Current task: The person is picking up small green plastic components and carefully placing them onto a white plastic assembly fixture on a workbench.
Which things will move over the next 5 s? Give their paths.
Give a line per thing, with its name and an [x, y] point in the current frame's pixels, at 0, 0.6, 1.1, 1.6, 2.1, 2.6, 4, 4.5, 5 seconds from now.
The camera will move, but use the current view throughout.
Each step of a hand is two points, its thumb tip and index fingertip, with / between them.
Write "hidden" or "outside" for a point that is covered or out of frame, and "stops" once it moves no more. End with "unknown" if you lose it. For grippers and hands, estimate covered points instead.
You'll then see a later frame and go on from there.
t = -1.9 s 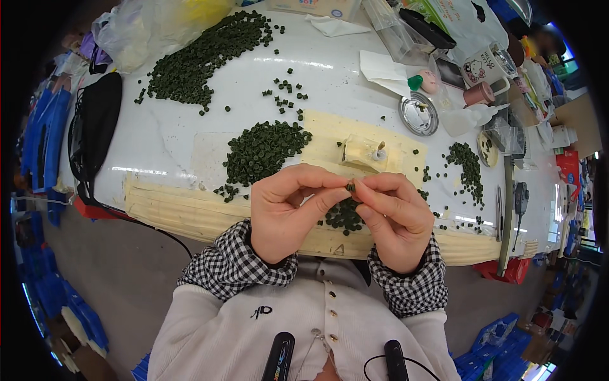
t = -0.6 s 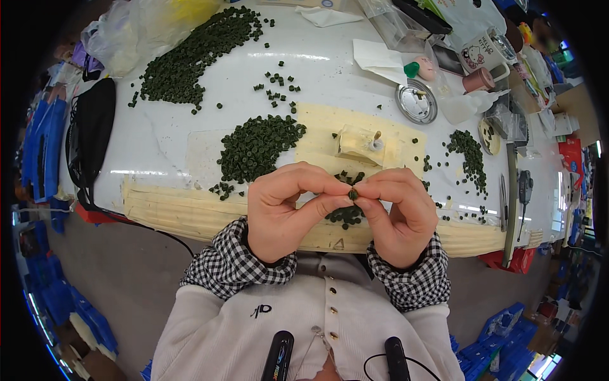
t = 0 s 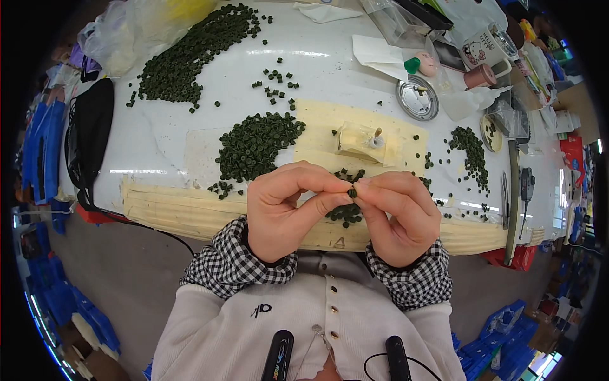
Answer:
small green plastic ring component: [352, 192] [352, 193] [351, 194] [350, 190] [347, 185] [348, 186] [342, 179] [346, 183] [349, 190]
needle applicator with tan handle: [378, 133] [378, 133] [378, 133] [378, 133] [378, 133] [391, 178] [379, 142] [376, 134] [376, 134]
left hand: [339, 203]/[342, 189] [337, 199]/[342, 187] [338, 200]/[344, 187] [336, 197]/[342, 184] [333, 194]/[340, 183] [335, 195]/[340, 182] [328, 188]/[333, 175] [332, 191]/[339, 180] [334, 196]/[342, 184]
right hand: [357, 198]/[361, 184] [356, 197]/[363, 186] [358, 201]/[361, 187] [357, 199]/[359, 183] [388, 139]/[393, 124] [403, 171]/[406, 160] [393, 168]/[392, 147] [361, 208]/[351, 183] [362, 211]/[353, 186]

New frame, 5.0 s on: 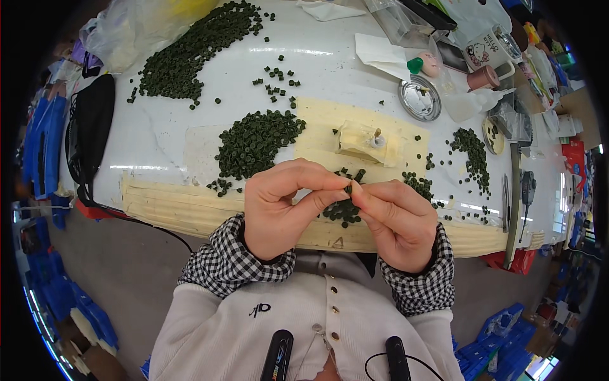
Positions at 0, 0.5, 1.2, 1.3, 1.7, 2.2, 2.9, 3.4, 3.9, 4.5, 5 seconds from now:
small green plastic ring component: [348, 190] [349, 192] [363, 189] [364, 188] hidden hidden hidden hidden hidden hidden hidden
left hand: [333, 195]/[341, 184] [335, 199]/[341, 186] [346, 196]/[353, 184] [347, 196]/[356, 184] [267, 191]/[229, 150] [273, 188]/[230, 130] [253, 157]/[239, 142] [220, 143]/[224, 141] [217, 102]/[214, 94] [269, 95]/[287, 82] [282, 95]/[295, 94]
right hand: [361, 212]/[352, 186] [362, 212]/[354, 186] [388, 195]/[391, 171] [397, 188]/[399, 168] [405, 184]/[404, 166] [402, 182]/[400, 167] [396, 184]/[394, 169] [395, 186]/[395, 171] [399, 188]/[397, 172] [396, 188]/[396, 172] [394, 188]/[394, 172]

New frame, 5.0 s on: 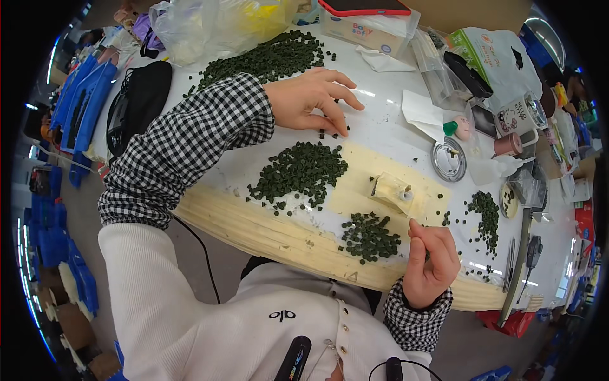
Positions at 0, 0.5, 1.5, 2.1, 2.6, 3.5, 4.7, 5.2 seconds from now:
left hand: [332, 134]/[343, 135] [328, 143]/[338, 146] [325, 88]/[342, 90] [321, 102]/[324, 96] [345, 135]/[345, 125] [340, 164]/[343, 152] [293, 208]/[277, 166] [302, 182]/[286, 170]

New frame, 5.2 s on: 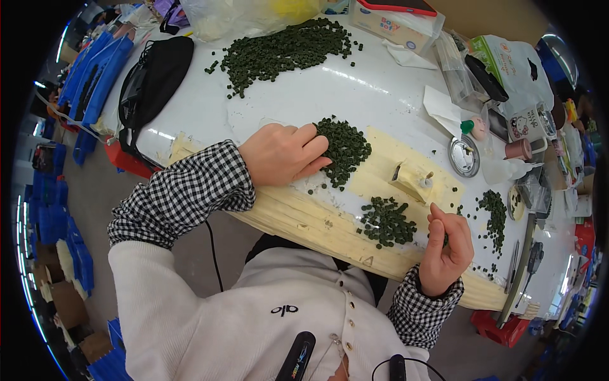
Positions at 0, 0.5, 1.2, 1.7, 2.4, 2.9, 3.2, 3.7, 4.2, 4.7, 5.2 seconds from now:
handful of green plastic rings: [306, 157] [305, 158] [281, 127] [283, 136] [315, 163] [343, 188] [359, 198] [365, 206] stops
small green plastic ring component: hidden hidden hidden hidden [332, 147] [376, 183] [392, 202] [400, 217] stops
tiny green plastic insert: hidden hidden hidden hidden hidden [441, 210] [446, 215] [405, 218] stops
left hand: [322, 163]/[308, 150] [321, 168]/[308, 160] [287, 106]/[292, 119] [293, 111]/[311, 106] [320, 141]/[343, 137] [363, 177]/[383, 175] [382, 198]/[395, 194] [388, 210]/[401, 214] [388, 211]/[396, 219] [392, 216]/[395, 221] [392, 216]/[396, 214]
right hand: [435, 219]/[436, 206] [434, 219]/[435, 206] [433, 220]/[434, 207] [436, 221]/[436, 209] [460, 221]/[465, 218] [442, 214]/[447, 211] [448, 224]/[457, 221] [408, 224]/[415, 218] [401, 229]/[410, 219] [403, 230]/[409, 222] [403, 225]/[411, 216]

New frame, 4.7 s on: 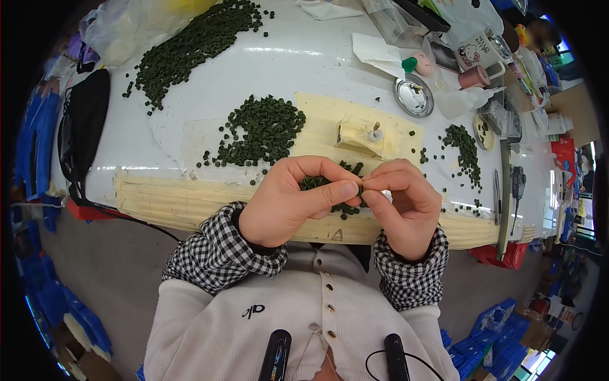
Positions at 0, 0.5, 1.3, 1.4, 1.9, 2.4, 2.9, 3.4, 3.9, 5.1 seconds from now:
needle applicator with tan handle: [376, 127] [376, 127] [376, 127] [376, 127] [376, 127] [376, 127] [417, 138] [388, 161] [395, 157] [378, 126]
handful of green plastic rings: [312, 183] [311, 180] [306, 182] [305, 182] [304, 185] stops
small green plastic ring component: [360, 189] [358, 183] [357, 181] [356, 181] [356, 182] [351, 176] stops
left hand: [346, 184]/[352, 187] [346, 184]/[351, 180] [344, 187]/[349, 176] [344, 187]/[349, 176] [342, 189]/[349, 177] [339, 185]/[343, 170] [338, 182]/[341, 172] [340, 182]/[343, 170] stops
right hand: [365, 195]/[368, 185] [363, 189]/[368, 178] [361, 188]/[368, 176] [361, 188]/[368, 176] [362, 188]/[366, 176] [392, 158]/[400, 132] [421, 140]/[432, 128] [390, 163]/[384, 156] [401, 158]/[395, 148] [361, 199]/[354, 173]

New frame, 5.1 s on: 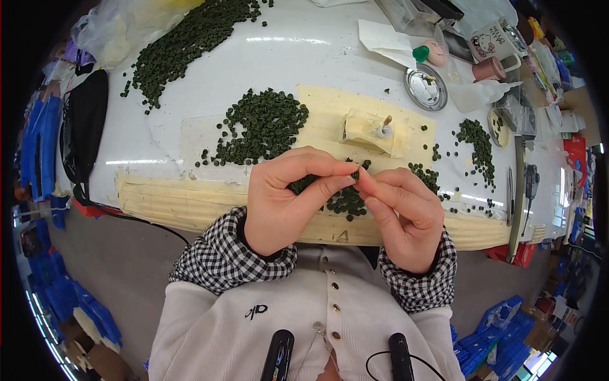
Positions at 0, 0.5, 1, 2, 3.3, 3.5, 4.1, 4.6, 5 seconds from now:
handful of green plastic rings: [302, 185] [302, 185] [302, 184] [302, 185] [301, 186] [301, 186] [275, 167] [245, 167] [240, 170]
left hand: [341, 183]/[350, 170] [340, 184]/[349, 171] [343, 186]/[349, 175] [342, 186]/[347, 172] [342, 186]/[350, 173] [342, 186]/[349, 173] [303, 146]/[323, 141] [249, 129]/[274, 108] [242, 130]/[278, 115]
right hand: [368, 200]/[360, 173] [367, 203]/[360, 177] [365, 206]/[358, 180] [369, 201]/[361, 175] [371, 201]/[364, 174] [371, 201]/[364, 174] [432, 153]/[435, 148] [432, 149]/[437, 149] [443, 153]/[450, 157]

